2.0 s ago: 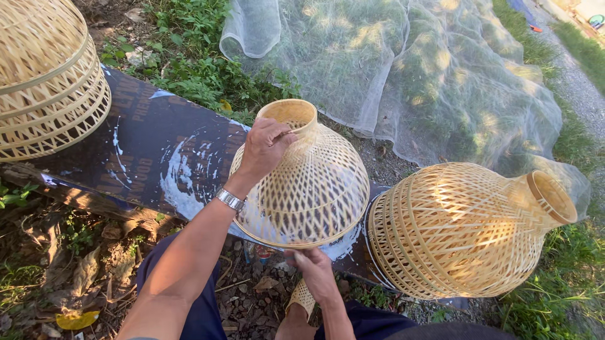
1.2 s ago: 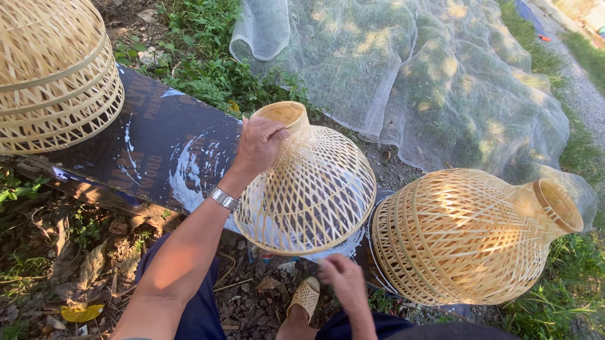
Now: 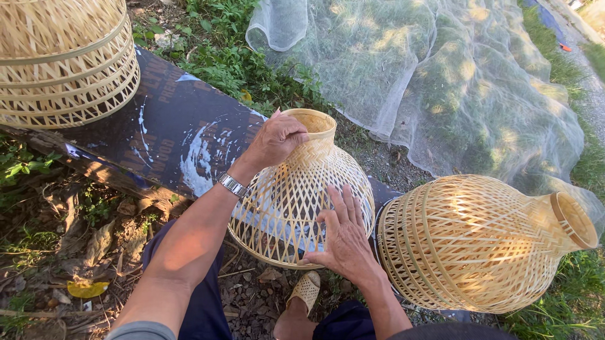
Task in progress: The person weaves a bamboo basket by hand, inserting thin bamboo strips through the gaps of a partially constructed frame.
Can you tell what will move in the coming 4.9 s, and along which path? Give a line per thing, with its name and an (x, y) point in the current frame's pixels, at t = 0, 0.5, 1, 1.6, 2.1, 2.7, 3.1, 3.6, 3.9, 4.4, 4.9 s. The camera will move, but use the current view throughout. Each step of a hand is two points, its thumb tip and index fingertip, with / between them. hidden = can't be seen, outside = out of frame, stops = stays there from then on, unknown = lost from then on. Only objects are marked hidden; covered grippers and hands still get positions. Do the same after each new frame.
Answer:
left hand: (307, 138)/(304, 138) (307, 137)/(303, 137) (305, 134)/(303, 135) (319, 147)/(316, 133) (316, 139)/(312, 137) (318, 143)/(313, 142) (316, 141)/(311, 142) (316, 142)/(311, 141) (309, 138)/(305, 138) (323, 145)/(321, 139) (323, 145)/(323, 138)
right hand: (306, 260)/(322, 222) (300, 259)/(318, 224) (299, 257)/(316, 224) (345, 239)/(377, 227) (333, 238)/(336, 224) (319, 234)/(322, 228) (314, 236)/(315, 231) (311, 234)/(311, 230) (349, 226)/(365, 212) (344, 249)/(363, 237) (293, 236)/(314, 222)

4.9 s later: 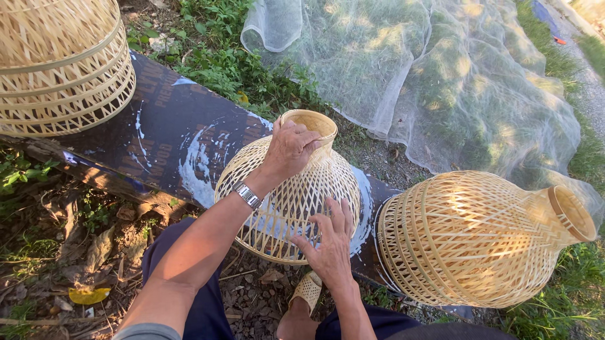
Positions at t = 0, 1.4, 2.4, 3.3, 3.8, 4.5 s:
woven bamboo basket with narrow neck: (289, 191) (305, 184) (294, 185) (274, 178) (277, 182) (274, 185)
left hand: (319, 145)/(319, 138) (312, 136)/(310, 133) (311, 146)/(305, 139) (297, 146)/(297, 134) (288, 146)/(286, 134) (287, 147)/(283, 138)
right hand: (292, 237)/(312, 222) (341, 233)/(365, 222) (290, 234)/(310, 220) (313, 244)/(335, 226) (277, 235)/(296, 217) (272, 235)/(292, 219)

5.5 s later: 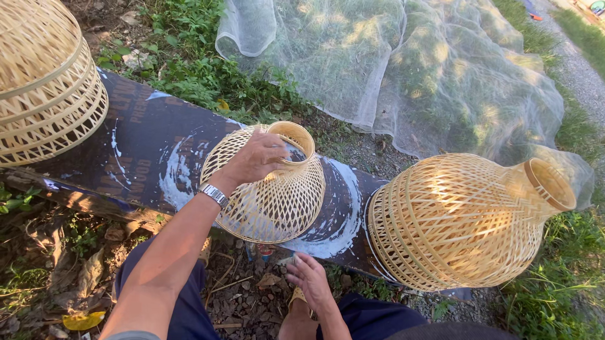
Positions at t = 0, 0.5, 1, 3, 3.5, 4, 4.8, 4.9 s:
woven bamboo basket with narrow neck: (267, 182) (270, 184) (269, 183) hidden outside outside (27, 19) (27, 19)
woven bamboo basket with narrow neck: (480, 217) (480, 217) (480, 217) hidden hidden hidden (467, 224) (468, 226)
left hand: (281, 170)/(285, 159) (254, 151)/(245, 129) (285, 170)/(268, 136) unknown
right hand: (299, 259)/(294, 255) (303, 270)/(302, 270) (303, 266)/(302, 267) unknown

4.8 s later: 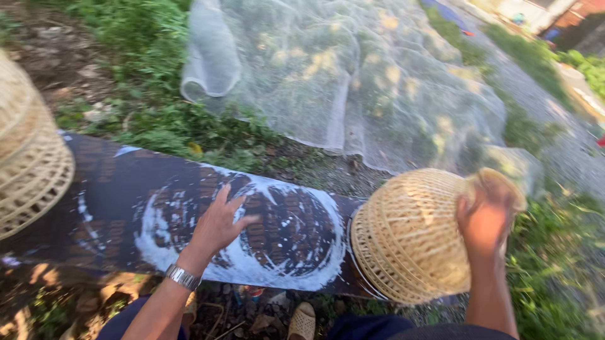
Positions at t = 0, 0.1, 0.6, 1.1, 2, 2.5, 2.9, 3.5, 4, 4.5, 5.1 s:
woven bamboo basket with narrow neck: (437, 229) (440, 230) (429, 221) (437, 214) (303, 189) (298, 189) (305, 200) (306, 208) stops
left hand: (250, 218)/(238, 195) (261, 230)/(251, 204) (258, 226)/(251, 203) (259, 229)/(251, 204) (218, 178)/(232, 185) (234, 183)/(253, 179) (255, 192)/(266, 185) (264, 195)/(276, 189) stops
right hand: (456, 200)/(470, 188) (485, 184)/(506, 184) (454, 191)/(472, 186) (463, 182)/(481, 163) (359, 163)/(363, 149) (349, 211)/(352, 210) (353, 240)/(368, 229) (277, 207)/(280, 196) (280, 206)/(273, 195) (283, 207)/(274, 196) (280, 209)/(274, 201)

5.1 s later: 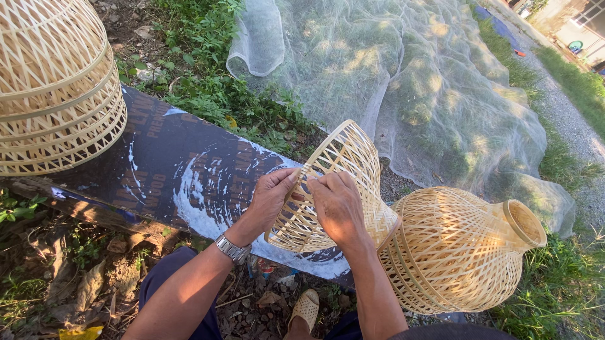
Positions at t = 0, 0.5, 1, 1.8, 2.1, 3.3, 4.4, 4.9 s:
woven bamboo basket with narrow neck: (336, 193) (336, 193) (334, 191) (333, 191) (333, 191) (320, 187) (312, 197) (282, 197)
left hand: (295, 174)/(307, 172) (295, 175)/(306, 173) (292, 173)/(304, 172) (290, 174)/(299, 173) (290, 174)/(300, 172) (287, 170)/(291, 160) (308, 199)/(314, 160) (301, 183)/(304, 174)
right hand: (312, 191)/(308, 182) (311, 191)/(307, 182) (310, 188)/(308, 180) (307, 189)/(307, 185) (308, 188)/(307, 185) (380, 229)/(403, 225) (331, 173)/(328, 170) (320, 200)/(327, 189)

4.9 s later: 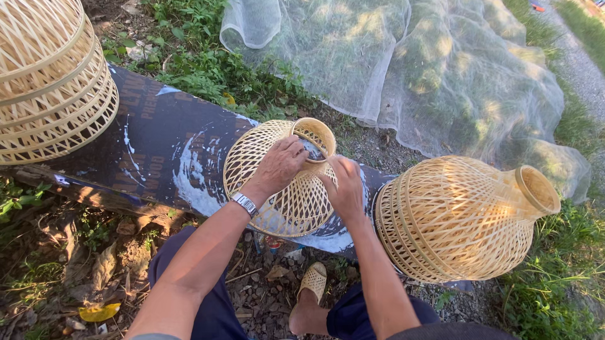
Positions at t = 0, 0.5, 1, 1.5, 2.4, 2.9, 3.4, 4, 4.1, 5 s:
woven bamboo basket with narrow neck: (282, 178) (285, 175) (283, 176) (283, 176) (272, 173) (273, 173) (272, 173) (272, 172) (272, 173) (259, 170)
left hand: (301, 163)/(304, 153) (303, 165)/(305, 149) (303, 167)/(304, 152) (303, 167)/(304, 151) (306, 161)/(301, 155) (305, 160)/(302, 156) (297, 159)/(299, 150) (299, 159)/(298, 153) (300, 158)/(298, 153) (296, 154)/(289, 148)
right hand: (321, 180)/(328, 169) (297, 222)/(298, 217) (295, 221)/(295, 217) (295, 219)/(294, 217) (288, 217)/(291, 213) (294, 212)/(296, 211) (275, 219)/(281, 211) (273, 216)/(277, 213) (274, 217)/(278, 213) (279, 218)/(283, 212)

